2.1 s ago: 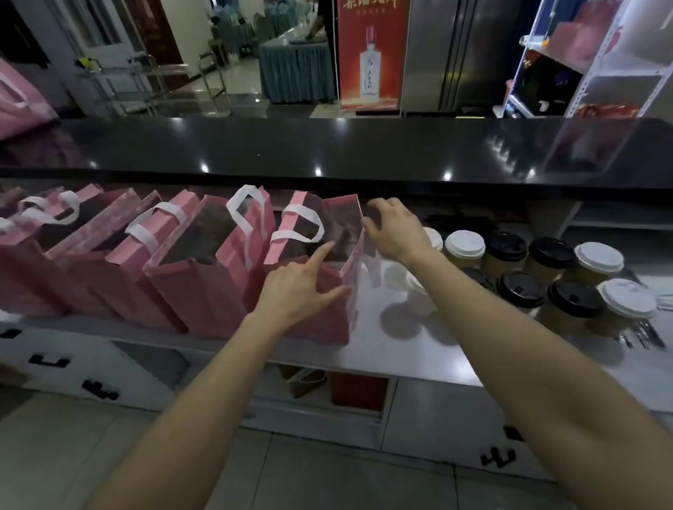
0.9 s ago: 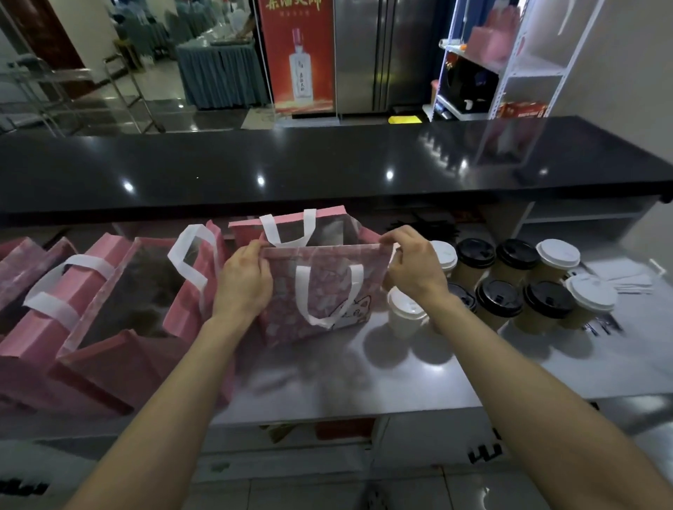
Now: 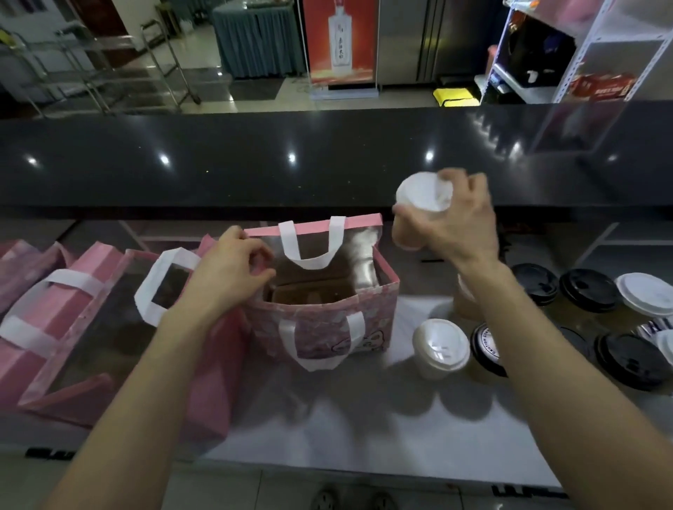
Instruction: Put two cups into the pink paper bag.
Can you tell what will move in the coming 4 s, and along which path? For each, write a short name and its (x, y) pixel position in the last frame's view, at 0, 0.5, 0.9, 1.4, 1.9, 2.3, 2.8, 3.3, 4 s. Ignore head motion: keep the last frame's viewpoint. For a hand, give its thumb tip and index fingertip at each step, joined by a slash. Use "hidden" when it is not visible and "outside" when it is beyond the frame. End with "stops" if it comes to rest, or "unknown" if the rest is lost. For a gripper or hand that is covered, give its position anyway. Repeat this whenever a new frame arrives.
brown cup with white lid: (419, 208) (348, 262) (308, 279) (292, 294) (282, 304) (298, 301) stops
white cup with white lid: (440, 349) (440, 349) (440, 349) (440, 349) (440, 349) (440, 349) (429, 345) (408, 204) (330, 264)
left hand: (276, 271)/(274, 256) (282, 312)/(277, 215) (276, 325)/(267, 203) (272, 332)/(262, 205) (274, 326)/(262, 205) (290, 258)/(278, 247) (380, 275)/(380, 255) (313, 286)/(316, 285) (309, 325)/(302, 216)
right hand: (398, 208)/(440, 178) (344, 272)/(350, 225) (310, 304)/(300, 250) (302, 306)/(280, 255) (290, 321)/(278, 279) (315, 262)/(309, 253) (422, 372)/(432, 313) (396, 207)/(421, 164) (339, 290)/(312, 239)

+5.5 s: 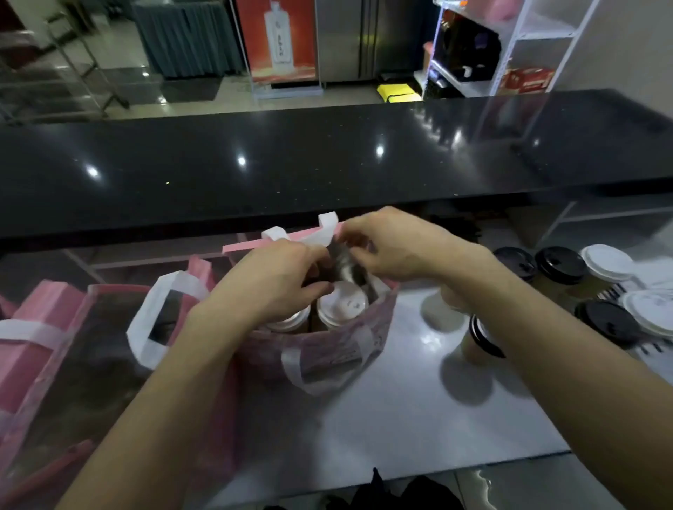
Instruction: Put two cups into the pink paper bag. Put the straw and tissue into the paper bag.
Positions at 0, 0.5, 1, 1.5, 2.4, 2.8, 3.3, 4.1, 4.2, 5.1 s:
wrapped black straws: hidden hidden hidden (626, 308) (658, 233) (629, 234) (661, 233) outside outside outside
left hand: (332, 284)/(329, 266) (471, 257)/(462, 236) (581, 266)/(571, 247) (616, 252)/(603, 239) (656, 246)/(657, 245) (649, 248)/(647, 250) (653, 245)/(659, 252) outside outside outside
right hand: (355, 247)/(339, 242) (519, 253)/(504, 249) outside (626, 306)/(636, 310) (620, 283)/(632, 294) (639, 246)/(645, 256) outside outside outside outside

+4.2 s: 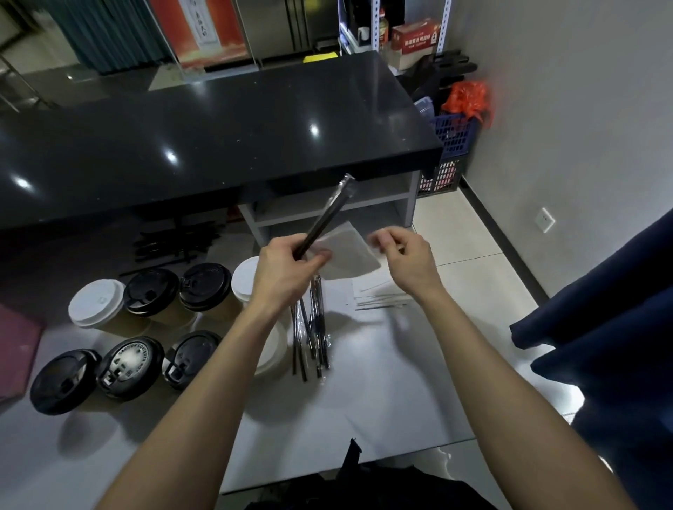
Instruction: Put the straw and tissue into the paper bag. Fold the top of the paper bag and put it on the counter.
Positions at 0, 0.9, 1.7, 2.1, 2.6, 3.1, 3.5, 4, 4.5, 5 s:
pink cat-print bag: (17, 349) (17, 349) (17, 349) (17, 349) (17, 349) outside outside outside outside outside
wrapped black straws: (322, 221) (309, 214) (242, 213) (68, 228) outside outside outside hidden hidden hidden
white tissues: (345, 252) (331, 261) (228, 220) (40, 224) outside outside hidden hidden hidden hidden
left hand: (329, 250)/(324, 253) (311, 251)/(302, 255) (221, 247)/(218, 244) (35, 269)/(28, 254) outside outside outside outside outside outside
right hand: (378, 237)/(369, 242) (337, 225)/(336, 250) (230, 222)/(234, 234) (52, 223)/(63, 239) outside outside outside outside outside outside

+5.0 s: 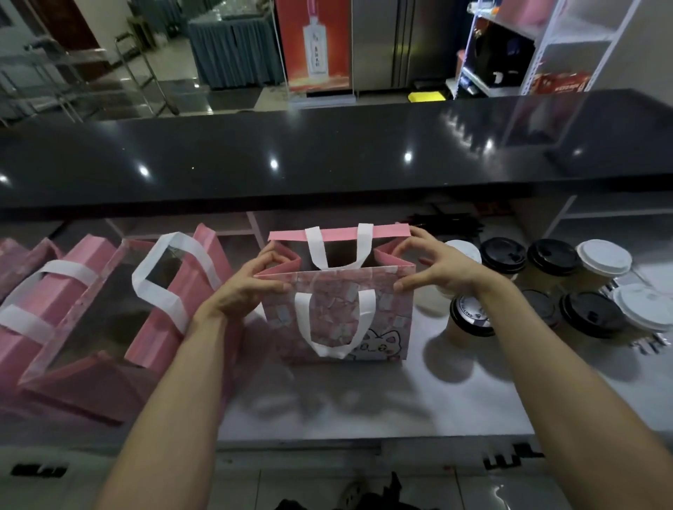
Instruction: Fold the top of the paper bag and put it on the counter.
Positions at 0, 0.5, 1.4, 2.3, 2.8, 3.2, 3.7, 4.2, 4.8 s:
left hand: (293, 292)/(293, 275) (299, 279)/(287, 251) (292, 268)/(324, 233) (294, 262)/(316, 237) (326, 249)/(324, 208) (285, 275)/(293, 237) (277, 258)/(276, 250) (291, 259)/(293, 249) (322, 250)/(323, 233)
right hand: (395, 290)/(390, 261) (393, 279)/(396, 248) (389, 281)/(386, 238) (387, 275)/(382, 238) (388, 272)/(379, 238) (390, 270)/(380, 239) (386, 266)/(383, 234) (380, 257)/(379, 243) (352, 238)/(356, 225)

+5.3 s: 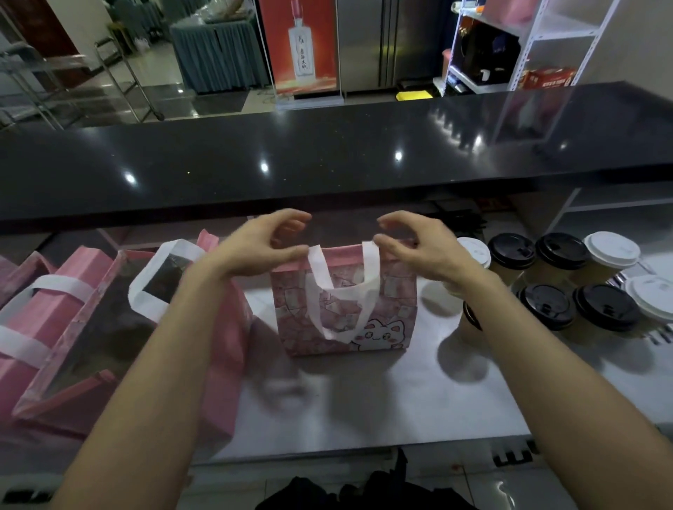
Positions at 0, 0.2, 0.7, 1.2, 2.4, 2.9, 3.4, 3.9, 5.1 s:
pink cat-print bag: (345, 301) (346, 299) (348, 298) (343, 300) (334, 292) (338, 288) (411, 194) (550, 111) (604, 106)
left hand: (309, 251)/(312, 223) (278, 275)/(293, 255) (284, 258)/(295, 251) (297, 245)/(305, 240) (309, 373)/(288, 320) (326, 370)/(300, 306) (408, 298)/(362, 204) (578, 180)/(548, 102) (665, 157)/(632, 70)
right hand: (373, 241)/(377, 223) (392, 269)/(393, 248) (396, 266)/(398, 251) (394, 260)/(398, 265) (377, 370)/(382, 322) (362, 370)/(378, 292) (428, 311)/(477, 206) (591, 196)/(654, 84) (661, 159)/outside

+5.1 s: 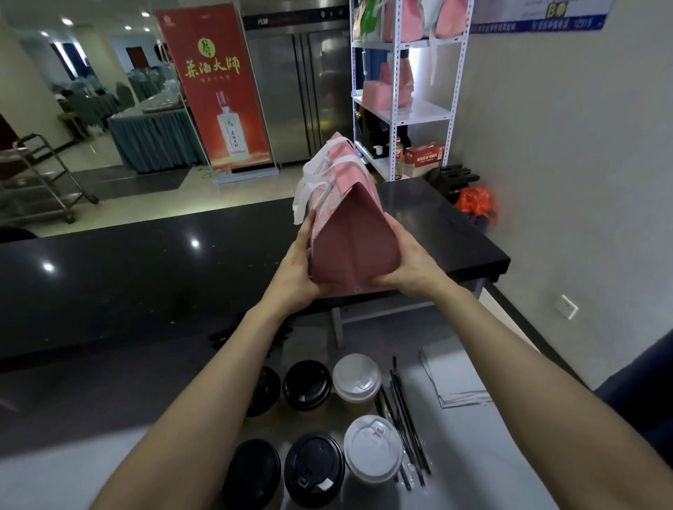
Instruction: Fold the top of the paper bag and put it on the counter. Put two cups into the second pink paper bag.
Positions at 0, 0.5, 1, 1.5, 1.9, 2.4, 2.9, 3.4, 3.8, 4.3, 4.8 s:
pink bag with white handles: outside outside outside outside outside outside (30, 471) (21, 490) outside stops
brown cup with white lid: (208, 409) (208, 409) (208, 409) (208, 409) (208, 409) (208, 409) (208, 409) (208, 409) (208, 409) (183, 402) outside
left hand: (355, 290)/(314, 207) (367, 277)/(325, 198) (272, 335)/(268, 292) outside outside outside outside outside outside outside outside
right hand: (365, 287)/(377, 212) (379, 272)/(391, 219) (344, 351)/(353, 306) (5, 488)/(31, 424) outside outside outside outside/(21, 380) (144, 409)/(157, 372) (157, 415)/(192, 369) outside

